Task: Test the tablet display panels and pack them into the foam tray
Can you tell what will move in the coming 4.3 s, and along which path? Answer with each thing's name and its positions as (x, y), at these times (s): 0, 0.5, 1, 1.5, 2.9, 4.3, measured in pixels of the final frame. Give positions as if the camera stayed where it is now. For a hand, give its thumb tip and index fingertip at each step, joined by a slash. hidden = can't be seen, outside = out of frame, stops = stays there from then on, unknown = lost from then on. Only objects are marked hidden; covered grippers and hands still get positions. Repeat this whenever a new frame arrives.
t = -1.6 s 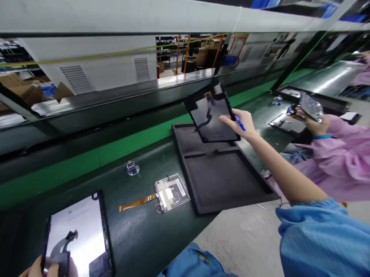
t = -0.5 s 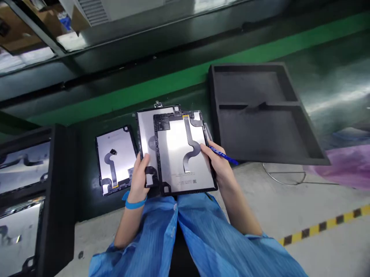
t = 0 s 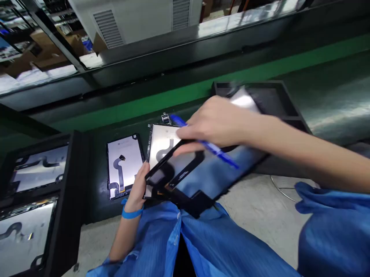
tablet display panel: (205, 158) (189, 184) (178, 181) (127, 187) (172, 158) hidden
tablet display panel: (164, 146) (188, 137) (183, 134) (123, 140) (150, 146) hidden
black foam tray: (272, 115) (272, 115) (272, 115) (272, 115) (272, 115) (45, 215)
blue pen: (205, 143) (165, 173) (151, 159) (196, 153) (204, 133) (175, 190)
test board with orange ribbon cable: hidden hidden hidden (200, 147) (199, 138) (206, 141)
left hand: (149, 162)/(152, 159) (166, 189)/(165, 171) (166, 185)/(160, 168) (114, 196)/(105, 186) (156, 163)/(146, 153) outside
right hand: (175, 151)/(195, 139) (159, 186)/(157, 171) (151, 169)/(144, 159) (192, 161)/(182, 140) (195, 139)/(196, 122) (176, 182)/(151, 191)

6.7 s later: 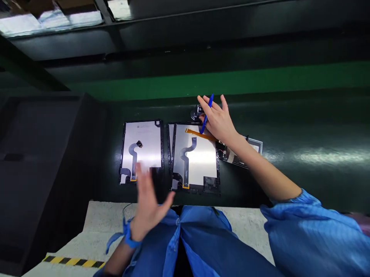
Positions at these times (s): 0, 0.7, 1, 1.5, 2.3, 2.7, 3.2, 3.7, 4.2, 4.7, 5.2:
blue pen: (207, 114) (233, 168) (225, 180) (232, 178) (226, 139) (231, 140) (236, 156) (238, 159) stops
right hand: (204, 115)/(196, 96) (216, 151)/(211, 142) (198, 165)/(207, 178) (204, 160)/(211, 172) (210, 142)/(219, 135) (212, 140)/(224, 137) (215, 147)/(225, 148) (213, 151)/(225, 151) (213, 152)/(224, 153) stops

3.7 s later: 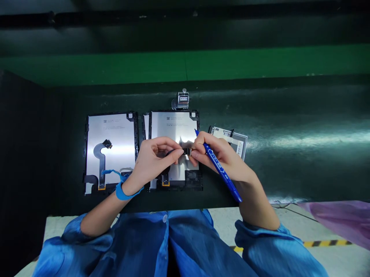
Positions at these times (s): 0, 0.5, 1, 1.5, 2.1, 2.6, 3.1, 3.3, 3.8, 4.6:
tablet display panel: (175, 150) (175, 150) (175, 150) (175, 150) (175, 150) (175, 150) (175, 150) (174, 151) (172, 179) (147, 156)
blue pen: (219, 165) (218, 167) (220, 165) (217, 166) (214, 166) (215, 168) (231, 169) (173, 195) (184, 232) (253, 147)
left hand: (184, 152)/(182, 153) (185, 154)/(184, 152) (184, 153)/(183, 153) (183, 156)/(183, 158) (182, 157)/(181, 157) (186, 162)/(184, 163) (152, 155)/(160, 147) (134, 164)/(144, 148) (131, 167)/(139, 153) (113, 159)/(122, 152)
right hand: (191, 155)/(205, 155) (191, 157)/(204, 157) (190, 157)/(204, 157) (189, 159)/(202, 159) (188, 158)/(200, 158) (190, 163)/(201, 161) (194, 157)/(199, 156) (162, 196)/(160, 175) (176, 216)/(164, 210) (246, 134)/(239, 134)

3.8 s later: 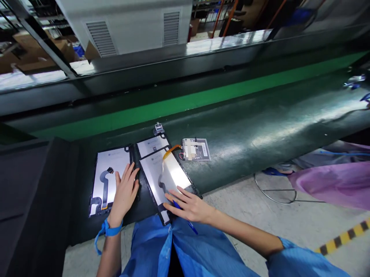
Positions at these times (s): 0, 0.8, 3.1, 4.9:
tablet display panel: (168, 183) (145, 172) (167, 179) hidden
blue pen: (184, 216) (209, 145) (201, 157) (193, 156)
left hand: (135, 179)/(139, 169) (122, 176)/(128, 167) (141, 186)/(147, 180) unknown
right hand: (176, 207)/(166, 203) (201, 138)/(199, 140) (186, 145)/(185, 141) (176, 158)/(172, 129)

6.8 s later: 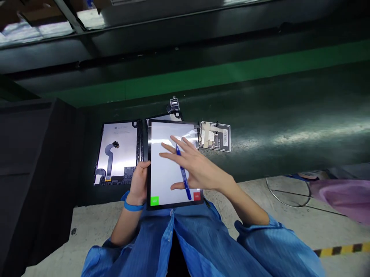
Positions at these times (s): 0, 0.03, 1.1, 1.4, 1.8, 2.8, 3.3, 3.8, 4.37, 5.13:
tablet display panel: (175, 164) (174, 164) (169, 164) (167, 165) (184, 146) (173, 163) (173, 163) (173, 163) (173, 163) outside
blue pen: (183, 172) (183, 174) (227, 136) (224, 136) (230, 157) (196, 128) (216, 133) (215, 144) (220, 140) (231, 129)
test board with orange ribbon cable: (215, 136) (215, 136) (211, 135) (212, 135) (223, 133) (223, 133) (223, 133) (223, 133) (223, 133) (212, 140)
right hand: (171, 186)/(163, 156) (170, 187)/(162, 160) (222, 127)/(217, 126) (222, 127)/(217, 126) (205, 148)/(200, 145) (194, 128)/(183, 122) (197, 131)/(195, 127) (194, 138)/(195, 141) (198, 129)/(198, 134) (205, 118)/(208, 124)

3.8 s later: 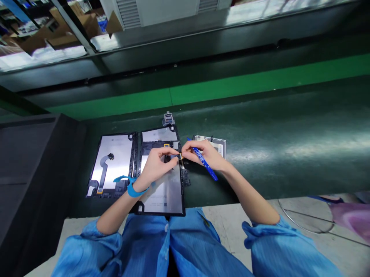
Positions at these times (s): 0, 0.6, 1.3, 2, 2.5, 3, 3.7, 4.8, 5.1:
tablet display panel: (161, 178) (161, 178) outside (5, 146) (34, 149) stops
blue pen: (203, 162) (208, 157) (218, 148) (216, 146) (206, 152) (184, 182) (187, 176) (193, 144) (192, 149)
test board with orange ribbon cable: (211, 149) (211, 149) (202, 156) (209, 155) (206, 156) (211, 152) stops
left hand: (178, 159)/(180, 158) (167, 165)/(168, 171) outside outside (117, 204)/(125, 195) (152, 177)/(154, 165) (151, 175)/(154, 165) (158, 136)/(167, 144) (159, 143)/(169, 151)
right hand: (181, 154)/(184, 157) (186, 146)/(187, 151) (193, 135)/(197, 140) (194, 133)/(197, 139) (188, 140)/(190, 143) (159, 173)/(167, 178) (164, 165)/(172, 171) (173, 140)/(186, 139) (172, 144)/(182, 144)

